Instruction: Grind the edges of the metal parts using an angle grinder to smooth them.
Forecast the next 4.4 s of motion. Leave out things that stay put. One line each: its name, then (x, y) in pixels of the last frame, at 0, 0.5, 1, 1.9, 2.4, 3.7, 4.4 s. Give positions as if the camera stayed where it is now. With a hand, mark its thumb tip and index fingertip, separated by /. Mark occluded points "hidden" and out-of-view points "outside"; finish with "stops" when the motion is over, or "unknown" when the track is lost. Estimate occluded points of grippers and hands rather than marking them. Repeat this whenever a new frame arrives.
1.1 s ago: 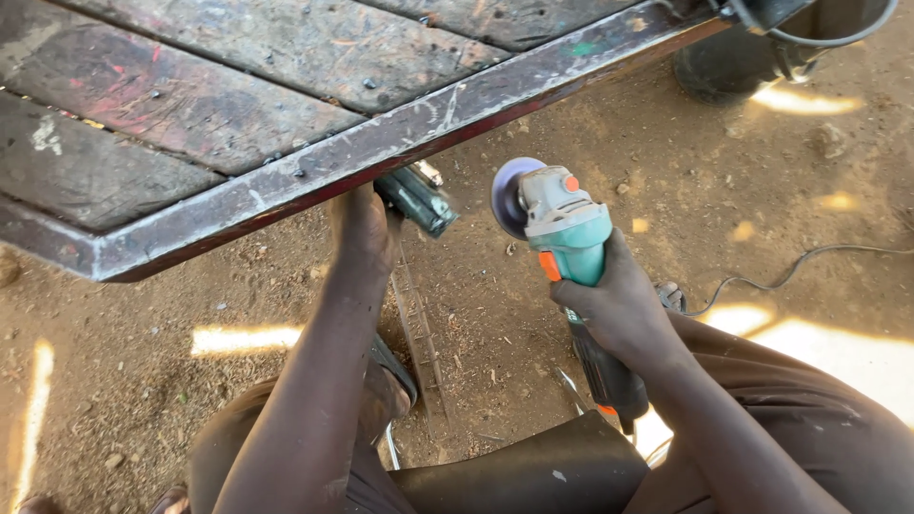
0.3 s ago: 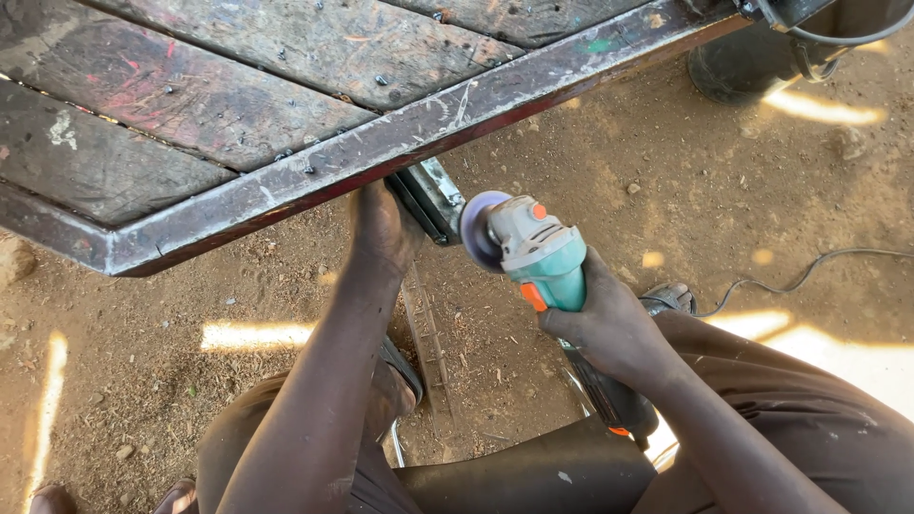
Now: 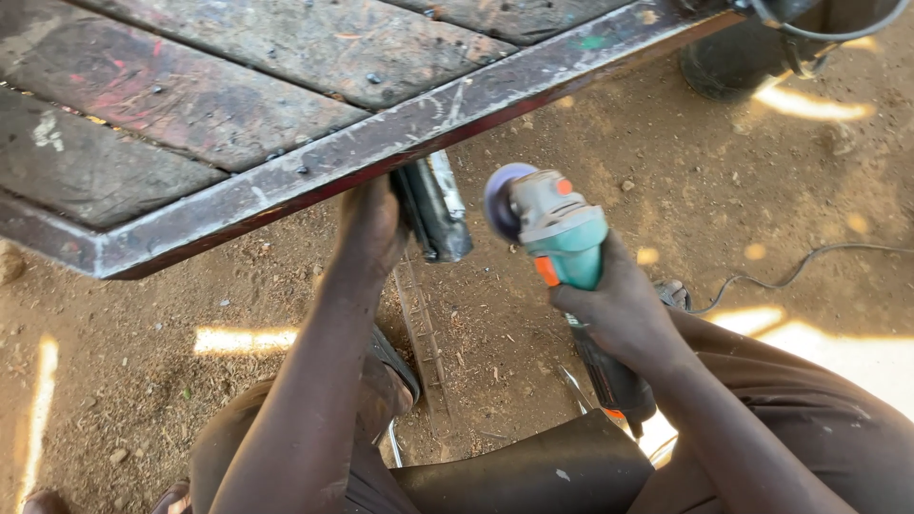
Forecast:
teal and black angle grinder: (577, 271) (600, 258) (595, 251) (593, 252) (581, 259) (555, 295) (594, 238)
steel angle bracket with bolts: (430, 203) (464, 212) (491, 264) (494, 264) (488, 269) (434, 202) (437, 348)
left hand: (395, 151)/(407, 153) (475, 200)/(467, 194) (509, 255)/(505, 235) (517, 254)/(514, 236) (512, 252)/(511, 235) (424, 148)/(422, 157) (480, 386)/(421, 289)
right hand: (546, 294)/(574, 238) (550, 279)/(587, 228) (572, 273)/(612, 232) (574, 271)/(610, 223) (564, 282)/(598, 233) (522, 312)/(539, 272) (586, 225)/(578, 227)

